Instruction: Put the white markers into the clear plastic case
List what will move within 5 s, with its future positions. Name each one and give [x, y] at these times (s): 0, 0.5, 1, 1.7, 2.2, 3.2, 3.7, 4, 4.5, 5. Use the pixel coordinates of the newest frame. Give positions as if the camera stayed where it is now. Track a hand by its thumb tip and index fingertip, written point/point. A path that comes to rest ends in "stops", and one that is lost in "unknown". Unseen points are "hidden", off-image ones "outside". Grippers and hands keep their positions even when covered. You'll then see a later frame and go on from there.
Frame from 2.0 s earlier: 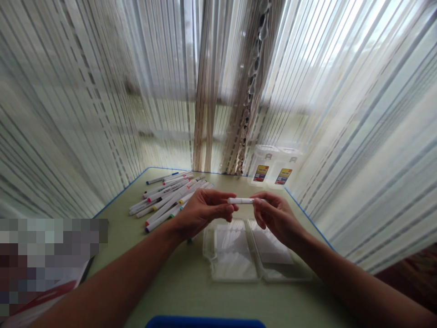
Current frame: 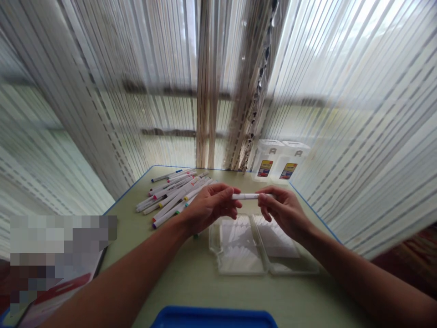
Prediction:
left hand: [235, 190]/[240, 194] [239, 202]/[243, 192] [235, 191]/[239, 197] [238, 201]/[242, 196] [236, 193]/[239, 195] [238, 200]/[239, 194] [240, 201]/[240, 195] [237, 194]/[238, 197] [240, 197]/[236, 198] [242, 202]/[241, 202]

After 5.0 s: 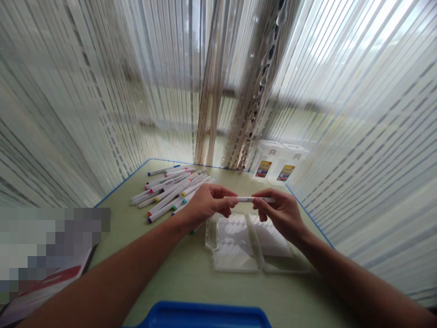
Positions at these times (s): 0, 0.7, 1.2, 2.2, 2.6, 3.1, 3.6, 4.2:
white marker: [247, 199] [248, 208] [248, 204] [243, 198] [240, 198] [239, 188] [245, 201] [247, 201]
left hand: [241, 200]/[239, 200] [246, 208]/[249, 207] [247, 208]/[246, 204] [234, 188]/[233, 191] [229, 184]/[228, 188] [224, 180]/[229, 184] [245, 205]/[243, 202] [244, 204]/[249, 200]
right hand: [254, 201]/[252, 200] [245, 213]/[249, 213] [247, 210]/[248, 209] [254, 203]/[245, 196] [257, 212]/[244, 198] [261, 193]/[250, 193] [247, 206]/[248, 205] [247, 203]/[251, 207]

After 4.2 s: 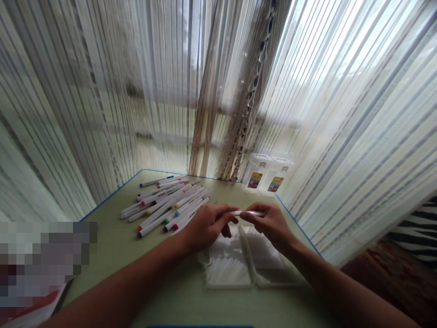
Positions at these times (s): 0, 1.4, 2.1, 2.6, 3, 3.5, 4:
white marker: [240, 213] [239, 217] [234, 207] [236, 205] [236, 201] [236, 199] [241, 202]
left hand: [237, 216]/[242, 212] [241, 222]/[235, 221] [230, 205]/[229, 206] [226, 198]/[224, 201] [221, 195]/[225, 198] [223, 198]/[231, 196] [233, 208]/[237, 199]
right hand: [240, 215]/[244, 219] [238, 220]/[244, 222] [246, 210]/[239, 207] [254, 207]/[243, 203] [257, 203]/[245, 200] [257, 197]/[251, 197] [256, 198]/[252, 197]

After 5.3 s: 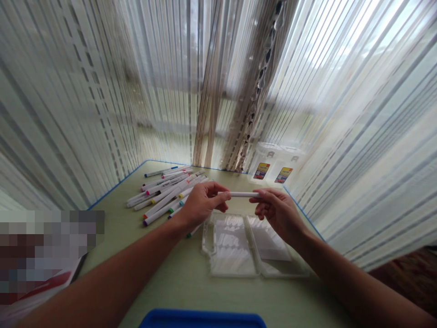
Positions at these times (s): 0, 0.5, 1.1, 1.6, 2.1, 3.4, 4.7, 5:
white marker: [240, 194] [242, 203] [246, 209] [246, 208] [244, 207] [236, 194] [239, 191] [239, 190]
left hand: [234, 195]/[230, 195] [238, 205]/[236, 204] [244, 213]/[245, 207] [244, 210]/[245, 207] [242, 208]/[246, 208] [222, 186]/[225, 188] [229, 186]/[232, 189] [228, 186]/[236, 186]
right hand: [259, 192]/[254, 194] [244, 206]/[248, 207] [242, 212]/[250, 216] [242, 212]/[249, 215] [244, 208]/[249, 215] [255, 200]/[244, 193] [257, 193]/[250, 191] [260, 189]/[252, 189]

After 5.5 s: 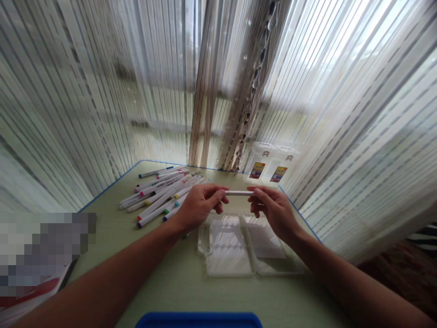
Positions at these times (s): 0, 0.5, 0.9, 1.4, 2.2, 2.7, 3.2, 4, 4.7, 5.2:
white marker: [236, 193] [236, 198] [238, 206] [240, 209] [236, 197] [232, 193] [230, 192] [238, 189] [238, 190] [235, 192]
left hand: [228, 193]/[231, 193] [233, 201]/[230, 199] [239, 211]/[232, 208] [244, 214]/[238, 211] [230, 197]/[232, 195] [223, 189]/[225, 189] [215, 185]/[218, 186] [225, 191]/[231, 186] [227, 191]/[230, 187] [227, 191]/[224, 192]
right hand: [254, 190]/[247, 190] [243, 202]/[241, 201] [238, 211]/[240, 210] [239, 212]/[241, 213] [244, 202]/[243, 201] [246, 201]/[240, 195] [249, 199]/[240, 193] [258, 186]/[251, 186] [257, 185]/[252, 190] [253, 191]/[248, 192]

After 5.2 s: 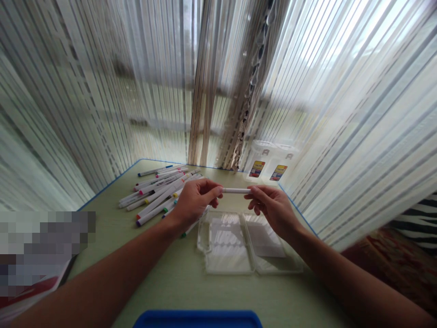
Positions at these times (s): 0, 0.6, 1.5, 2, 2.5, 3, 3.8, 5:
white marker: [234, 190] [237, 202] [237, 207] [234, 198] [231, 191] [233, 186] [233, 191] [233, 192]
left hand: [226, 189]/[224, 191] [235, 204]/[230, 204] [239, 210]/[236, 208] [229, 194]/[228, 197] [217, 182]/[220, 187] [216, 177]/[223, 180] [226, 189]/[225, 189] [226, 189]/[223, 193]
right hand: [252, 189]/[247, 191] [240, 206]/[240, 205] [238, 210]/[239, 213] [242, 202]/[238, 203] [251, 195]/[241, 190] [256, 187]/[246, 186] [253, 188]/[246, 191] [253, 191]/[244, 191]

